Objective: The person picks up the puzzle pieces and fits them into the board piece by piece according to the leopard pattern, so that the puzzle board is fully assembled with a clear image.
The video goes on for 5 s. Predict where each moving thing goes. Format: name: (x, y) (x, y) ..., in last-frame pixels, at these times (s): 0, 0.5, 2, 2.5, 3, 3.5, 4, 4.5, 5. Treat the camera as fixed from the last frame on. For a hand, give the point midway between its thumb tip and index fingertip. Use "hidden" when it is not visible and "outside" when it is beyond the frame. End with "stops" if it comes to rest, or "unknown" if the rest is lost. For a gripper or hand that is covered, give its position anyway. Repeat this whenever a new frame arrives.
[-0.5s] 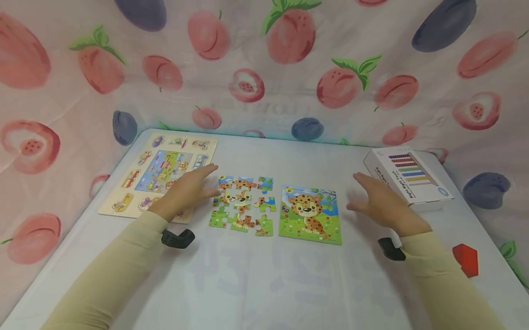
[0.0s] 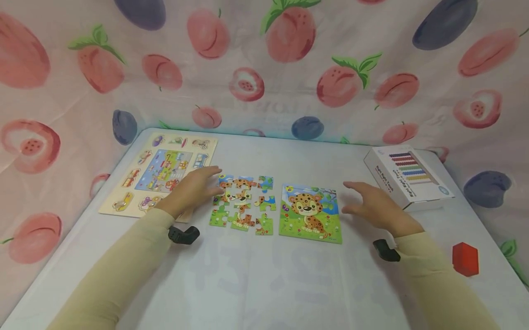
sky and bee corner puzzle piece: (226, 182) (226, 182) (226, 181) (226, 181) (236, 179) (254, 185) (276, 193) (287, 194) (290, 194)
left hand: (224, 180) (225, 180) (228, 181) (229, 181) (239, 180) (259, 187) (279, 193) (292, 196) (295, 196)
right hand: (343, 196) (337, 201) (331, 204) unknown

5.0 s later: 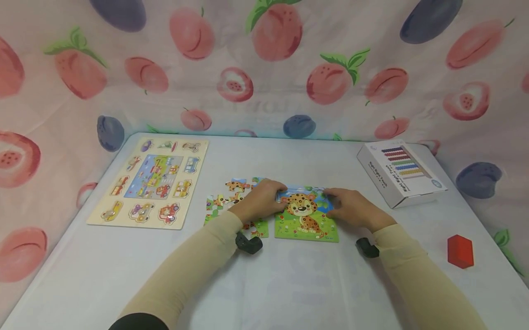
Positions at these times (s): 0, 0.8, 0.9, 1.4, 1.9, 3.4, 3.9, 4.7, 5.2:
left hand: (289, 197) (291, 196) (291, 196) (290, 196) (287, 197) (259, 189) (242, 184) (238, 183) (237, 183)

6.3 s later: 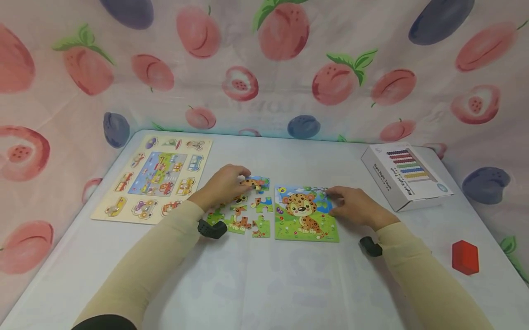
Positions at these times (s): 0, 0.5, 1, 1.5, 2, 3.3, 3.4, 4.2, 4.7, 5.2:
leopard forehead puzzle piece: (252, 183) (271, 188) (284, 192) (295, 195) (300, 195) stops
left hand: (253, 181) (269, 185) (282, 189) (292, 192) (297, 193) (303, 196) stops

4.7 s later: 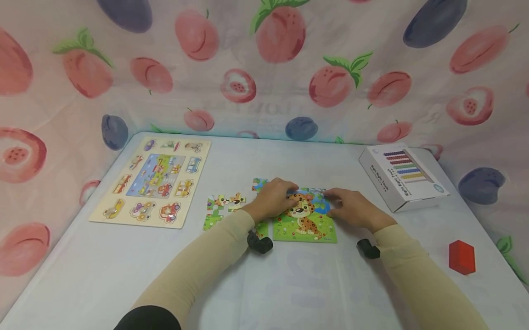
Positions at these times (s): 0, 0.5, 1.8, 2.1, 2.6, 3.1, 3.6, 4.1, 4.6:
left hand: (300, 195) (300, 195) (286, 193) (274, 189) (263, 185) (259, 184) stops

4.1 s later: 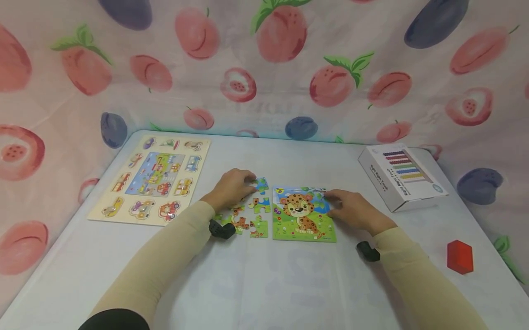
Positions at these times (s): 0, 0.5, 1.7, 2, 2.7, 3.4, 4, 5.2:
blue tree corner puzzle piece: (261, 184) (263, 183) (310, 196) (315, 197) stops
left hand: (258, 183) (261, 181) (302, 195) (308, 196) (313, 195) (314, 195) (309, 195) (283, 191)

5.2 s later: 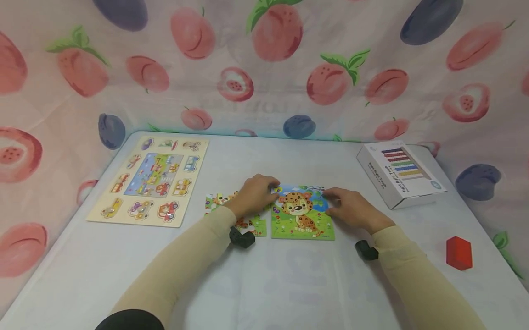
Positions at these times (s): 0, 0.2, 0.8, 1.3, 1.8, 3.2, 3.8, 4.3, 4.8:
flower and leopard cheek puzzle piece: (213, 201) (213, 201) (213, 201) (213, 201) (213, 201) (215, 198) (223, 196) (244, 199) (269, 203)
left hand: (281, 190) (281, 190) (278, 191) (253, 190) (226, 195) (210, 199) (222, 196) (249, 199) (271, 206)

